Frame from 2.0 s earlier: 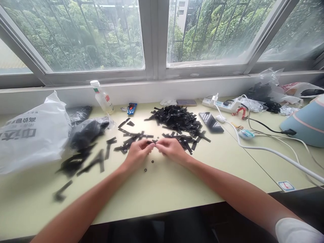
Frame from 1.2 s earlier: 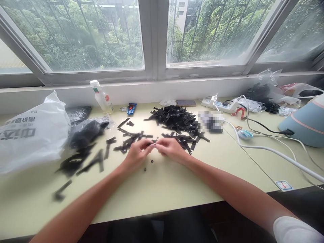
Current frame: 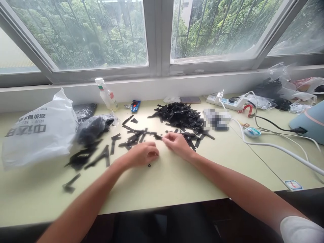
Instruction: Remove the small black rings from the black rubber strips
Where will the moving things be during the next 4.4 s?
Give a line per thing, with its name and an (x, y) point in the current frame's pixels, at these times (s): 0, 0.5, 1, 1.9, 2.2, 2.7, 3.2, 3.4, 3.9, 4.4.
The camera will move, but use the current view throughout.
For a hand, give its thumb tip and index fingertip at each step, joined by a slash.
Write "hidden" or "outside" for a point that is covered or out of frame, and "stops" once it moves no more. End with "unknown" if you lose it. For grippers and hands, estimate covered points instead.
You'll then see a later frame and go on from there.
left hand: (158, 157)/(159, 158) (157, 145)/(160, 147) (157, 144)/(159, 143) (156, 143)/(156, 143) (147, 137)/(147, 134) (145, 137)/(145, 137) (158, 144)/(160, 140) (159, 147)/(163, 139) (158, 141)/(156, 138) (161, 145)/(158, 151)
right hand: (163, 139)/(166, 143) (162, 141)/(163, 145) (161, 145)/(159, 148) (162, 144)/(161, 146) (167, 137)/(165, 135) (166, 138)/(163, 137) (161, 142)/(156, 145) (162, 139)/(160, 143) (162, 141)/(162, 145) (162, 143)/(163, 148)

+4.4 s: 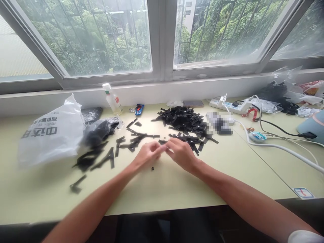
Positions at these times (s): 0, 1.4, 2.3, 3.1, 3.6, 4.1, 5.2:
black rubber strip: (163, 142) (162, 144) (164, 138) (163, 145) (163, 149) (163, 145) (162, 140)
left hand: (165, 148)/(161, 154) (160, 150)/(161, 154) (161, 150)/(167, 145) (159, 151)/(161, 151) (158, 147)/(161, 145) (159, 147)/(163, 145) (158, 142)/(158, 140)
right hand: (166, 146)/(167, 151) (166, 149)/(160, 150) (169, 140)/(165, 141) (167, 147)/(164, 147) (165, 149)/(164, 151) (165, 148)/(161, 146) (166, 145)/(164, 143)

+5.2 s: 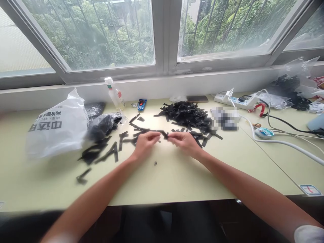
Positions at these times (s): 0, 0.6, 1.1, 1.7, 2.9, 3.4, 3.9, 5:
left hand: (161, 137)/(161, 134) (166, 142)/(166, 140) (166, 141)/(163, 139) (160, 143)/(162, 145) (158, 139)/(160, 134) (158, 139)/(159, 140) (160, 143)/(161, 144) (160, 146)/(165, 146)

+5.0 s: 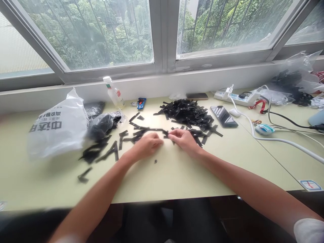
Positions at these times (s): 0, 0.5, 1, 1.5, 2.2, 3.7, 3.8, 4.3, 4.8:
black rubber strip: (166, 133) (165, 133) (165, 136) (164, 139) (165, 139) (164, 137) (165, 139) (165, 144) (164, 136)
black rubber strip: (157, 130) (157, 130) (157, 130) (157, 130) (157, 130) (160, 139) (160, 140) (159, 145) (158, 136)
left hand: (159, 144)/(165, 144) (164, 143)/(166, 144) (164, 140)/(166, 139) (163, 142)/(167, 139) (164, 144)/(164, 146) (163, 141)/(166, 139) (164, 142)/(166, 142) (166, 145)/(169, 147) (159, 136)/(159, 139)
right hand: (170, 136)/(169, 137) (169, 136)/(169, 138) (167, 140)/(165, 141) (166, 141)/(164, 142) (167, 142)/(165, 144) (167, 141)/(165, 142) (168, 142)/(166, 144) (168, 144)/(169, 148) (166, 143)/(164, 141)

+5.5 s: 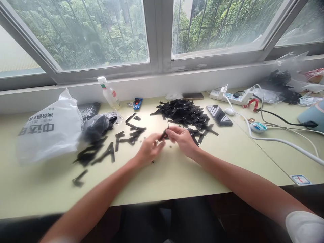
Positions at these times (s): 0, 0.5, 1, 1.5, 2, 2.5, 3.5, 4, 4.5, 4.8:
black rubber strip: (167, 132) (167, 129) (162, 131) (159, 135) stops
left hand: (166, 143)/(169, 137) (165, 149)/(169, 150) (160, 138)/(160, 137) (162, 139)/(162, 137) (164, 141)/(163, 136) (161, 138)/(161, 137) (155, 143)/(158, 145) (161, 144)/(164, 143) (160, 142)/(162, 143) (160, 141)/(161, 142)
right hand: (168, 131)/(166, 132) (167, 131)/(167, 134) (165, 134)/(162, 132) (164, 135)/(163, 138) (164, 136)/(163, 139) (164, 137)/(162, 139) (166, 136)/(164, 138) (163, 140)/(162, 142) stops

